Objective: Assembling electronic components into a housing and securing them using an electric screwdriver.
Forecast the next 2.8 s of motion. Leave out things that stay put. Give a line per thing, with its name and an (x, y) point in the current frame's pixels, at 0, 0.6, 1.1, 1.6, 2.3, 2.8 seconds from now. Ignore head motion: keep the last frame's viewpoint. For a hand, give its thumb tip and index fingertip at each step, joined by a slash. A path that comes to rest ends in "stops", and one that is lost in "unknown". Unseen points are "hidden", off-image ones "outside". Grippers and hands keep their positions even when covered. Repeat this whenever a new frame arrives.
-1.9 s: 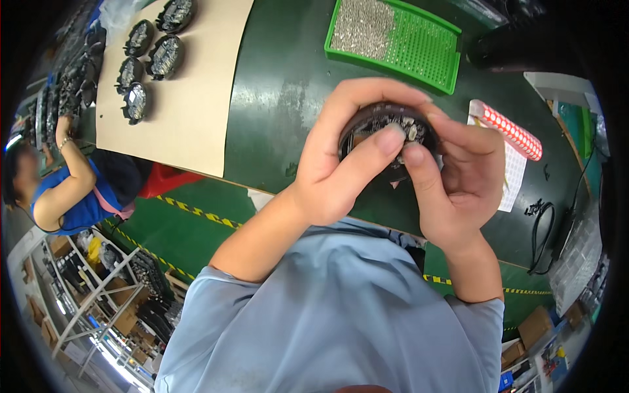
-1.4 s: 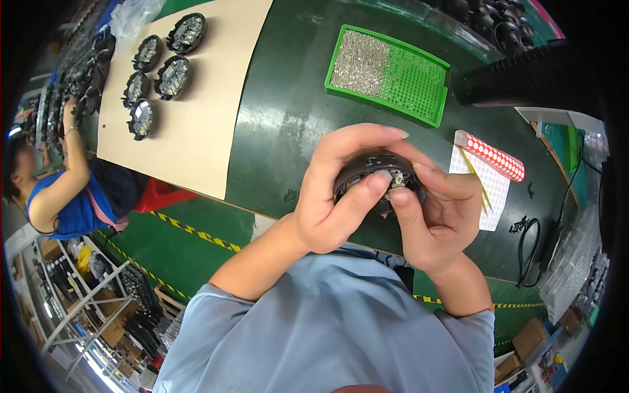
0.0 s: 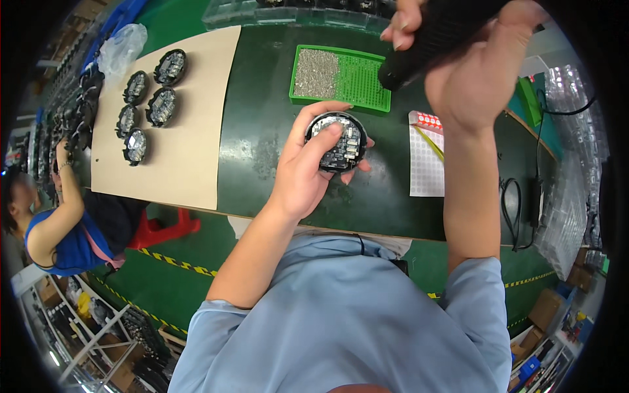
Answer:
round black housing with circuit board: (335, 142) (338, 142) (337, 143) (341, 142) (347, 143) (348, 144)
black electric screwdriver: (444, 31) (417, 56) (407, 62) (396, 69) (376, 84) (379, 88)
left hand: (336, 125)/(347, 107) (337, 123)/(353, 112) (336, 122)/(352, 111) (341, 123)/(356, 110) (345, 123)/(360, 110) (349, 128)/(360, 115)

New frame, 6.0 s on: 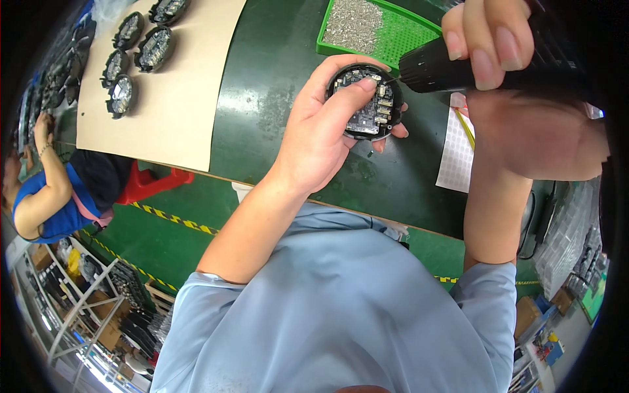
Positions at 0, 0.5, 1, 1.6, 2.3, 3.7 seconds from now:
black electric screwdriver: hidden hidden (533, 50) (527, 34) (565, 96) (539, 118)
left hand: (367, 80)/(381, 63) (366, 77)/(381, 67) (366, 79)/(364, 62) (364, 80)/(368, 62) (361, 76)/(377, 57) (370, 77)/(381, 58)

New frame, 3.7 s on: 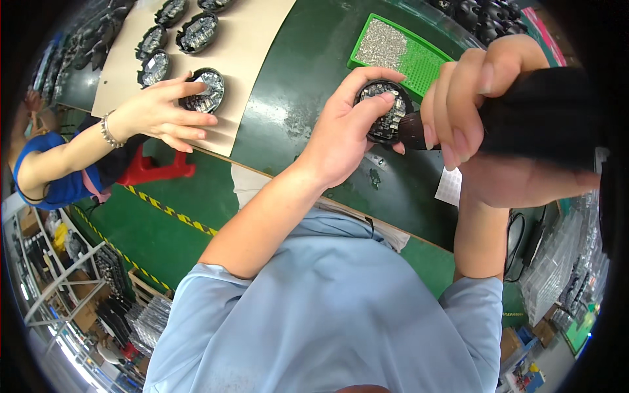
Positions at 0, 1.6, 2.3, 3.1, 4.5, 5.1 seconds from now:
round black housing with circuit board: (383, 112) (376, 193) outside hidden hidden hidden
black electric screwdriver: (511, 118) (533, 68) (511, 49) (519, 40) (528, 63) (520, 76)
left hand: (387, 94)/(397, 80) (378, 182)/(382, 140) outside unknown

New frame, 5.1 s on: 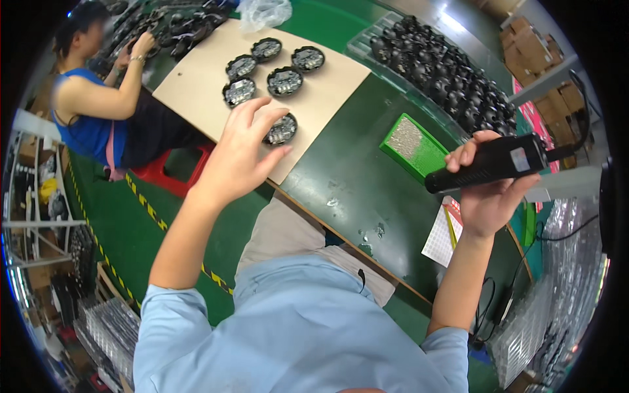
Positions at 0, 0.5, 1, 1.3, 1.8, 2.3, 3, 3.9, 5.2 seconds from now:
black electric screwdriver: (491, 163) (507, 145) (507, 145) (507, 145) (507, 145) (507, 145) (507, 145) (507, 145) (480, 168)
round black housing with circuit board: (278, 129) (282, 142) (333, 201) (350, 216) (385, 209) (392, 212) (399, 195) (398, 200) (392, 183)
left hand: (282, 148)/(284, 114) (288, 161)/(279, 138) (330, 225)/(335, 198) (344, 240)/(351, 210) (379, 231)/(384, 179) (399, 199)/(408, 208) (404, 188)/(411, 181) (401, 198)/(417, 186) (399, 171)/(406, 165)
right hand: (542, 183)/(477, 132) (496, 270)/(508, 253) outside (433, 245)/(431, 212) (401, 207)/(399, 188) (411, 206)/(409, 191) (411, 195)/(415, 178) (406, 206)/(427, 181) (540, 166)/(483, 125)

